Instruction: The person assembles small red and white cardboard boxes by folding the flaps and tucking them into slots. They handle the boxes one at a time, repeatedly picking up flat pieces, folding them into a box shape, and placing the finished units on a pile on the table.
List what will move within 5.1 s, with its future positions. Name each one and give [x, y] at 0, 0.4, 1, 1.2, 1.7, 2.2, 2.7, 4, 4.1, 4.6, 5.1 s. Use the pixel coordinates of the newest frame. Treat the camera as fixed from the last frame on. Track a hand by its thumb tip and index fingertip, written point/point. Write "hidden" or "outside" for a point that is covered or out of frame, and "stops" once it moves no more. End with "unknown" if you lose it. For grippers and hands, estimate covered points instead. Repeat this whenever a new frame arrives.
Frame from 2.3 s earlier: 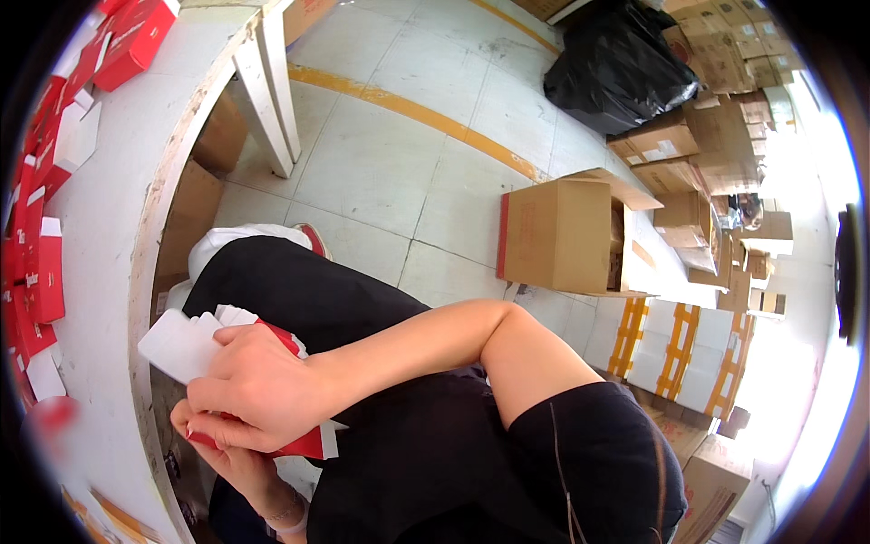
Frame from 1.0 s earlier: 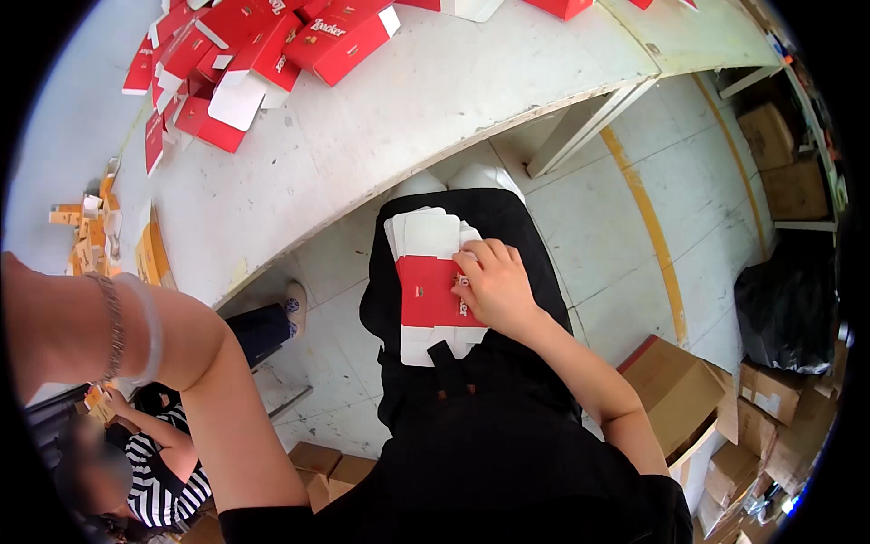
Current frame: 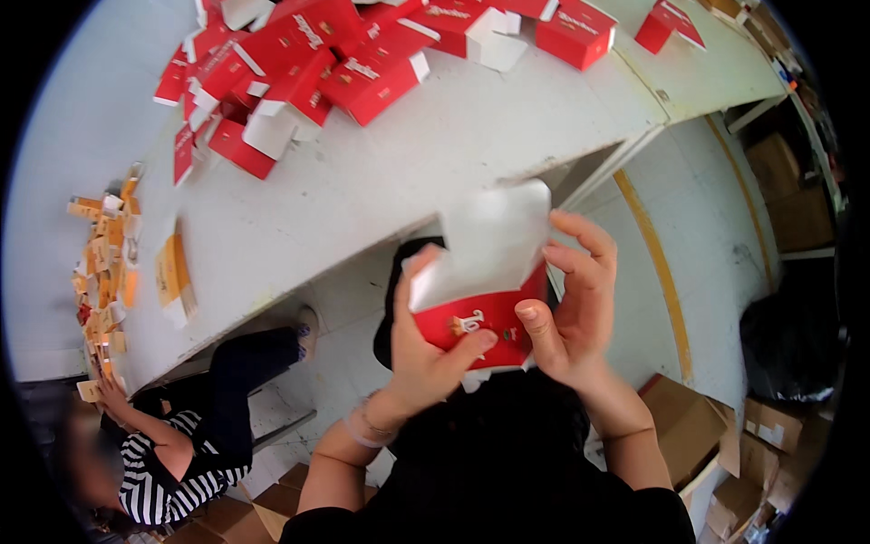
red and white cardboard box: [478, 302] [489, 344] [462, 336] [455, 326] [361, 195] hidden hidden hidden hidden hidden hidden
red and white cardboard box: hidden hidden hidden hidden [455, 333] [469, 327] [484, 344] [482, 339] [480, 345] hidden hidden
left hand: [494, 339]/[438, 260] [502, 377]/[472, 333] [491, 362]/[422, 272] [481, 342]/[418, 252] [380, 191]/[366, 119] [490, 367]/[424, 273] [489, 386]/[457, 337] [499, 357]/[460, 265] [500, 362]/[465, 271] [295, 35]/outside [445, 363]/[430, 335]
right hand: [508, 304]/[528, 268] [524, 359]/[535, 325] [481, 372]/[470, 307] [479, 391]/[471, 290] [457, 335]/[479, 314] [488, 355]/[518, 302] [617, 267]/[570, 254] [532, 328]/[509, 302] [526, 343]/[506, 314] [461, 331]/[470, 303] [460, 336]/[469, 313]

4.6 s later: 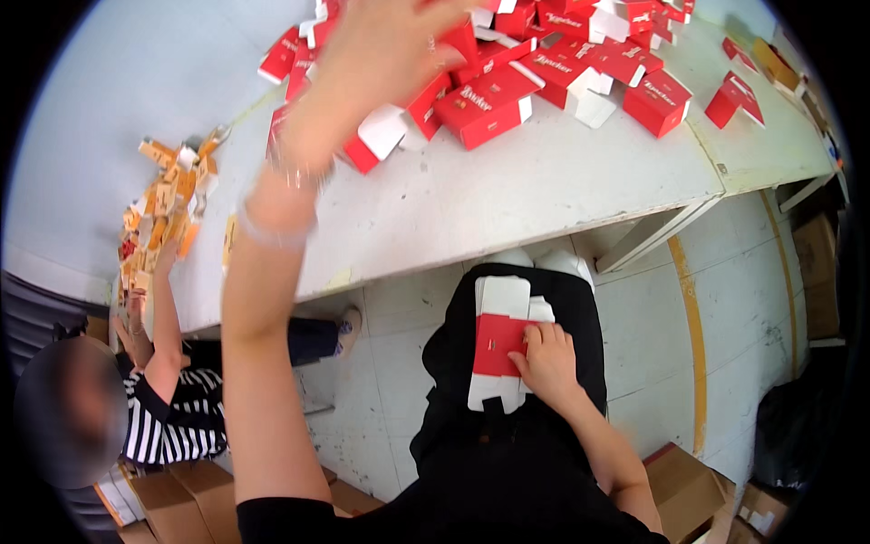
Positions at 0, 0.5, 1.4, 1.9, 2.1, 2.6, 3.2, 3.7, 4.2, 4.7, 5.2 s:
red and white cardboard box: [506, 345] [507, 350] [519, 355] [533, 372] [524, 362] [522, 365] hidden hidden hidden hidden hidden
red and white cardboard box: hidden hidden hidden hidden hidden hidden [497, 348] [508, 360] [530, 357] [534, 361] [529, 369]
left hand: [447, 58]/outside [493, 381]/[485, 352] [532, 394]/[483, 306] [534, 414]/[522, 366] [536, 391]/[517, 339] [540, 400]/[505, 311] [420, 93]/[425, 40] [508, 393]/[484, 331] [537, 386]/[485, 316] [544, 377]/[518, 321] [530, 404]/[516, 338]
right hand: [511, 356]/[525, 332] [509, 361]/[522, 340] [537, 384]/[560, 335] [616, 317]/[570, 310] [533, 377]/[539, 330] [541, 373]/[535, 333] [504, 355]/[519, 325] [508, 362]/[529, 348] [545, 359]/[559, 337] [550, 362]/[559, 332] [582, 332]/[548, 323]

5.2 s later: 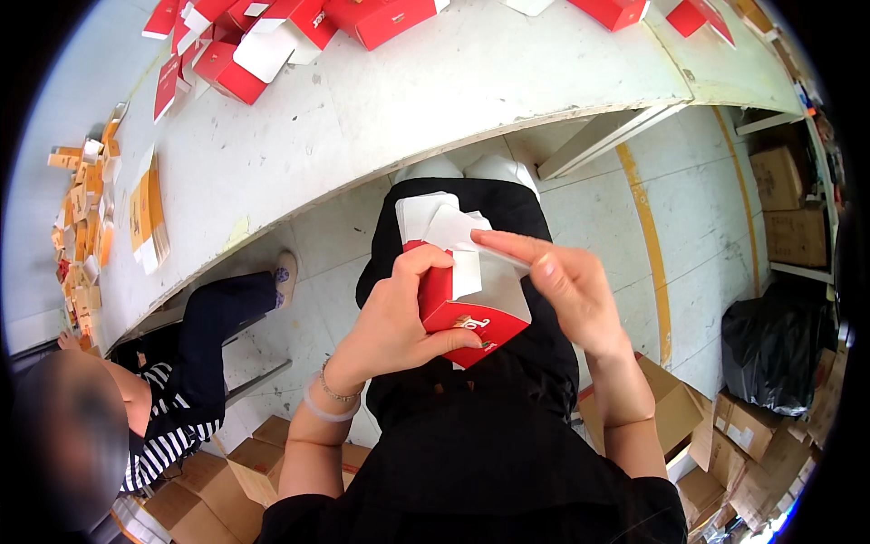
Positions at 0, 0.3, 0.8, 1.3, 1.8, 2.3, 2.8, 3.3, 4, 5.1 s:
red and white cardboard box: [472, 305] [471, 305] [479, 309] outside hidden hidden hidden hidden hidden hidden
red and white cardboard box: hidden hidden hidden [448, 287] [440, 298] [448, 289] [473, 313] [447, 302] [227, 111] [227, 111]
red and white cardboard box: hidden hidden hidden hidden hidden hidden hidden hidden [446, 288] [457, 310]
left hand: [481, 346]/[450, 266] [485, 344]/[444, 251] [496, 325]/[451, 230] [424, 292]/[382, 240] [425, 298]/[408, 275] [483, 331]/[420, 230] [489, 349]/[459, 286] [479, 317]/[419, 239] [433, 309]/[386, 246] [470, 346]/[428, 260]
right hand: [536, 255]/[489, 244] [499, 292]/[483, 253] [500, 288]/[475, 254] [642, 56]/[625, 47] [452, 274]/[467, 262] [487, 291]/[502, 251] [564, 227]/[511, 222] [469, 324]/[445, 269] [446, 294]/[469, 280] [484, 301]/[467, 257]

